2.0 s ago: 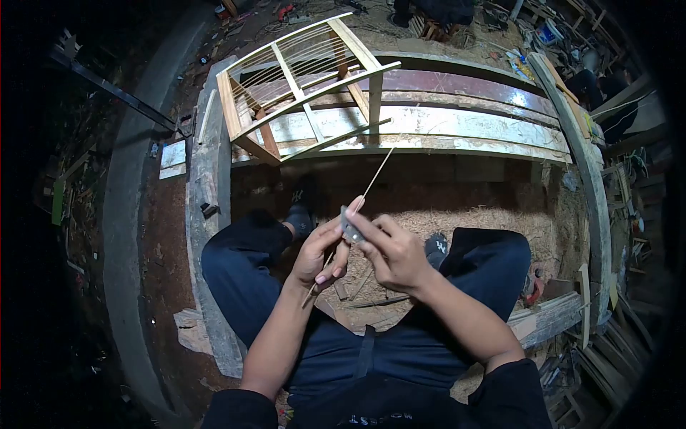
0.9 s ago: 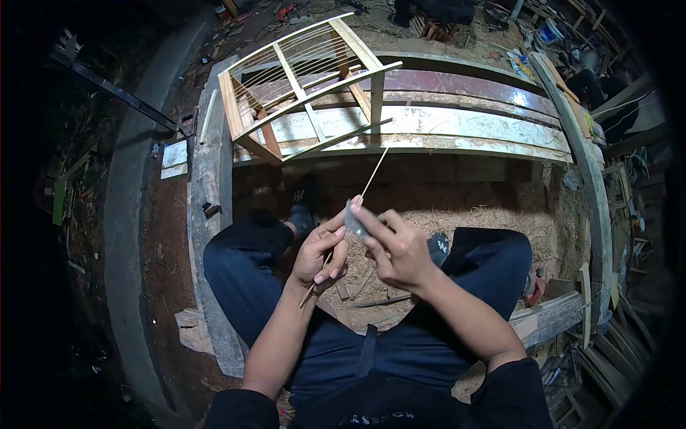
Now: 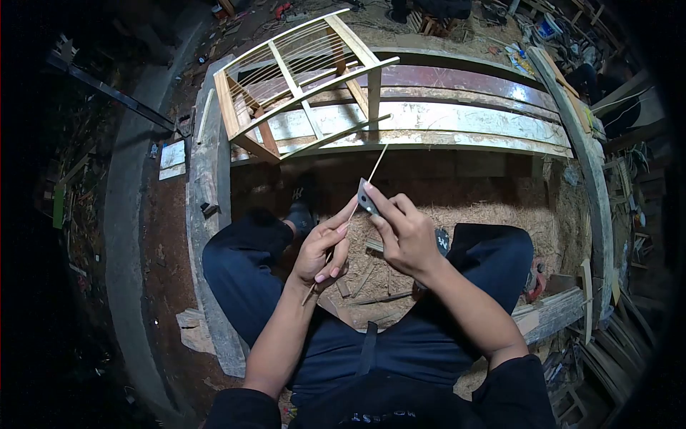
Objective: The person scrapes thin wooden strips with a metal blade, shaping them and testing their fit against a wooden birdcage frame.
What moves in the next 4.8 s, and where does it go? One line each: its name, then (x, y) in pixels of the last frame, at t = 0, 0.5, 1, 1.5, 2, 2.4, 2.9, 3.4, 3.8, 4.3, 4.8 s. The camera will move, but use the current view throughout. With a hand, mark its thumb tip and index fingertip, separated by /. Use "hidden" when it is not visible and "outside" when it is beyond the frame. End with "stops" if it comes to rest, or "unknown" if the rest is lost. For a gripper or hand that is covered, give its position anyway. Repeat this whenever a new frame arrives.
thin wooden strip: (347, 224) (348, 223) (345, 228) (347, 229) (345, 228) (346, 231) (351, 234) (384, 238) (399, 240) (393, 237) (392, 239)
long metal scraping blade: (371, 206) (368, 213) (369, 211) (367, 214) (365, 223) (366, 217) (368, 218) (403, 234) (418, 232) (406, 236) (410, 229)
left hand: (340, 226)/(356, 199) (342, 223)/(357, 199) (342, 222)/(356, 197) (342, 224)/(361, 200) (340, 225)/(357, 196) (348, 219)/(359, 194) (352, 220)/(368, 197) (385, 234)/(399, 213) (396, 240)/(411, 222) (390, 237)/(405, 217) (392, 235)/(406, 217)
right hand: (376, 221)/(367, 186) (377, 225)/(366, 193) (376, 224)/(367, 190) (375, 228)/(365, 194) (371, 235)/(360, 202) (374, 231)/(362, 196) (374, 227)/(368, 190) (403, 239)/(401, 203) (418, 238)/(416, 205) (409, 244)/(403, 211) (413, 235)/(409, 201)

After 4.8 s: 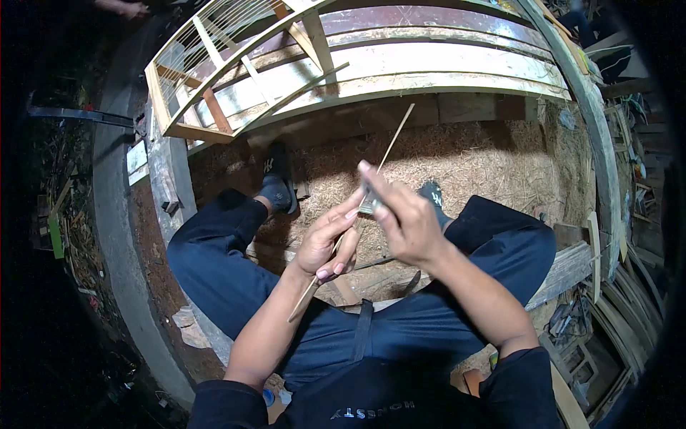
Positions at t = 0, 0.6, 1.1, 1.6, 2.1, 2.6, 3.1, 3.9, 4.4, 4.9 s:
thin wooden strip: (355, 213) (350, 213) (351, 217) (347, 219) (349, 217) (366, 200) (384, 189) (364, 193) (378, 188) (363, 190)
long metal scraping blade: (374, 199) (366, 202) (373, 193) (383, 185) (383, 183) (400, 175) (429, 161) (382, 184) (416, 156) (355, 217)
left hand: (352, 209)/(372, 183) (350, 208)/(369, 182) (349, 207)/(368, 184) (346, 210)/(366, 183) (346, 210)/(367, 183) (360, 208)/(374, 179) (363, 212)/(377, 192) (351, 208)/(363, 185) (361, 213)/(375, 192) (350, 206)/(364, 195)
right hand: (379, 206)/(368, 164) (374, 212)/(359, 172) (375, 204)/(364, 163) (380, 194)/(370, 155) (383, 194)/(374, 154) (392, 181)/(388, 146) (420, 154)/(419, 122) (383, 198)/(371, 159) (408, 164)/(408, 127) (361, 229)/(350, 190)

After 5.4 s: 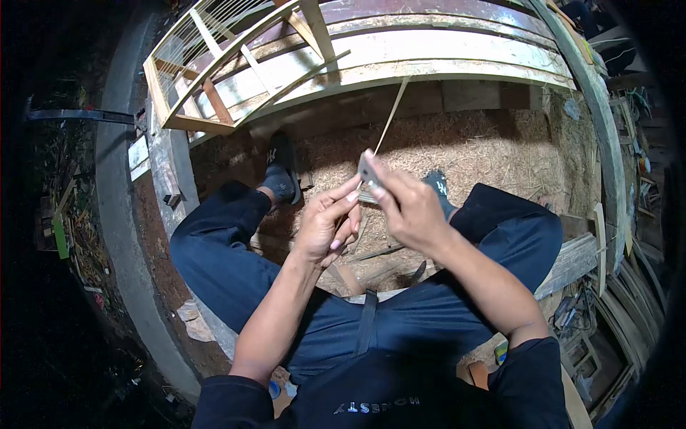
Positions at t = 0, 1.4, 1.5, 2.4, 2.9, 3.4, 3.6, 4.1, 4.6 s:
thin wooden strip: (360, 180) (379, 176) (379, 176) (368, 170) (366, 172) (365, 173) (366, 176) (388, 170) (368, 170)
long metal scraping blade: (373, 180) (413, 168) (422, 164) (364, 194) (359, 201) (370, 179) (379, 170) (428, 159) (370, 184)
left hand: (352, 191)/(367, 180) (363, 197)/(375, 177) (365, 197)/(377, 178) (356, 192)/(363, 171) (353, 189)/(366, 171) (350, 187)/(369, 176) (350, 193)/(365, 174) (370, 201)/(379, 174) (358, 189)/(367, 172)
right hand: (377, 191)/(369, 153) (392, 165)/(395, 128) (400, 156)/(401, 123) (375, 195)/(360, 160) (372, 199)/(358, 166) (377, 187)/(368, 148) (381, 182)/(369, 145) (415, 149)/(413, 110) (376, 194)/(365, 151)

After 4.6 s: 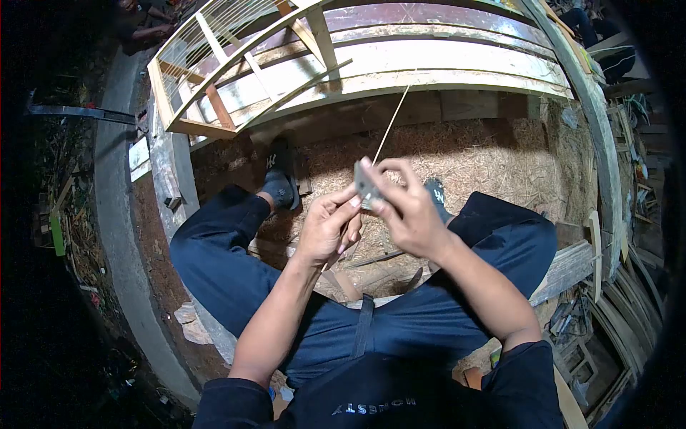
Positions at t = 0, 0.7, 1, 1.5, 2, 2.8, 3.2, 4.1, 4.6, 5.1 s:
thin wooden strip: (368, 179) (366, 183) (393, 180) (380, 188) (365, 185) (370, 190) (365, 186) (365, 189) (362, 191) (374, 191)
long metal scraping blade: (370, 193) (368, 203) (432, 166) (413, 166) (358, 212) (384, 180) (360, 214) (362, 209) (366, 204) (411, 171)
left hand: (358, 197)/(367, 180) (356, 204)/(370, 177) (376, 217)/(387, 184) (372, 209)/(382, 180) (353, 200)/(369, 178) (357, 204)/(373, 181) (354, 201)/(370, 188) (353, 203)/(372, 181) (353, 199)/(372, 179) (361, 204)/(382, 178)
right hand: (375, 202)/(366, 161) (373, 212)/(360, 172) (425, 157)/(417, 121) (408, 167)/(400, 128) (370, 211)/(352, 178) (386, 189)/(371, 156) (367, 222)/(352, 186) (371, 217)/(355, 181) (377, 210)/(358, 175) (400, 179)/(402, 135)

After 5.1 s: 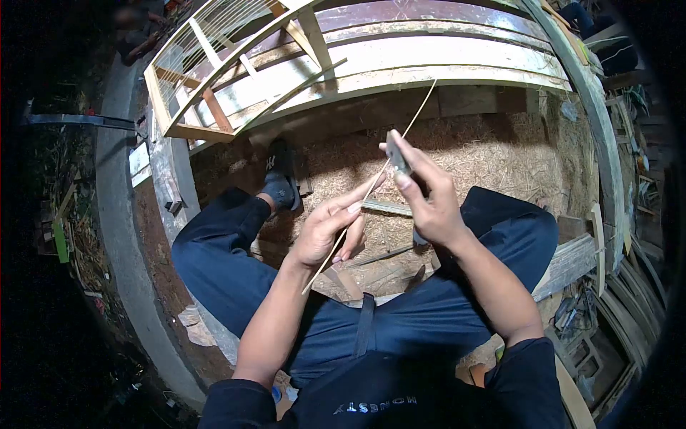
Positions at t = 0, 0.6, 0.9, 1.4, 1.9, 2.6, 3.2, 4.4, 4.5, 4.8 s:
thin wooden strip: (370, 189) (368, 184) (371, 182) (378, 184) (378, 182) (390, 148) (310, 134) (307, 138) (307, 136) (272, 118)
long metal scraping blade: (405, 168) (354, 214) (365, 200) (389, 183) (397, 174) (462, 162) (442, 149) (444, 145) (444, 144) (432, 117)
left hand: (356, 203)/(378, 176) (353, 201)/(365, 178) (354, 202)/(371, 179) (368, 207)/(377, 178) (366, 207)/(376, 182) (338, 187)/(343, 174) (250, 180)/(242, 167) (245, 181)/(239, 174) (244, 181)/(239, 173) (207, 178)/(201, 169)
right hand: (395, 177)/(395, 132) (366, 224)/(348, 188) (372, 212)/(357, 174) (386, 197)/(383, 148) (387, 189)/(390, 138) (464, 123)/(474, 89) (429, 104)/(435, 72) (434, 94)/(437, 72) (432, 95)/(436, 72) (420, 67)/(423, 46)

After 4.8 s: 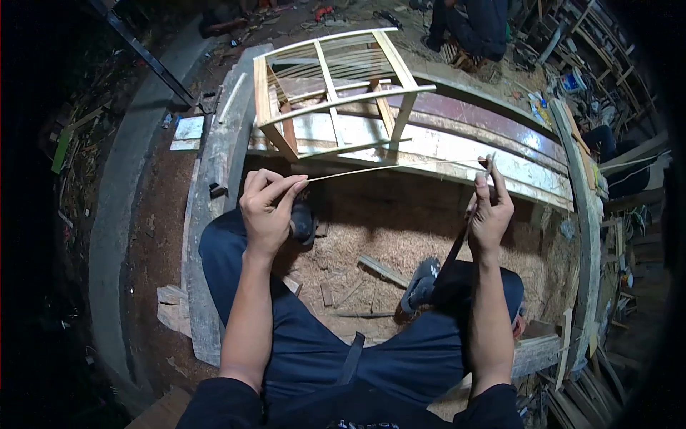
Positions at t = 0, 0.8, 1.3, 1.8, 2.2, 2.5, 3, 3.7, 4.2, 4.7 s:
thin wooden strip: (377, 168) (325, 99) (312, 96) stops
long metal scraping blade: (474, 210) (437, 120) (421, 103) stops
left hand: (300, 185)/(299, 175) (244, 122)/(243, 115) (246, 119)/(245, 113) (247, 118)/(245, 112) (249, 116)/(248, 113) (250, 116)/(249, 110) (249, 118)/(247, 110) (246, 125)/(257, 108) stops
right hand: (480, 176)/(485, 161) (425, 107)/(415, 77) (420, 106)/(402, 73) stops

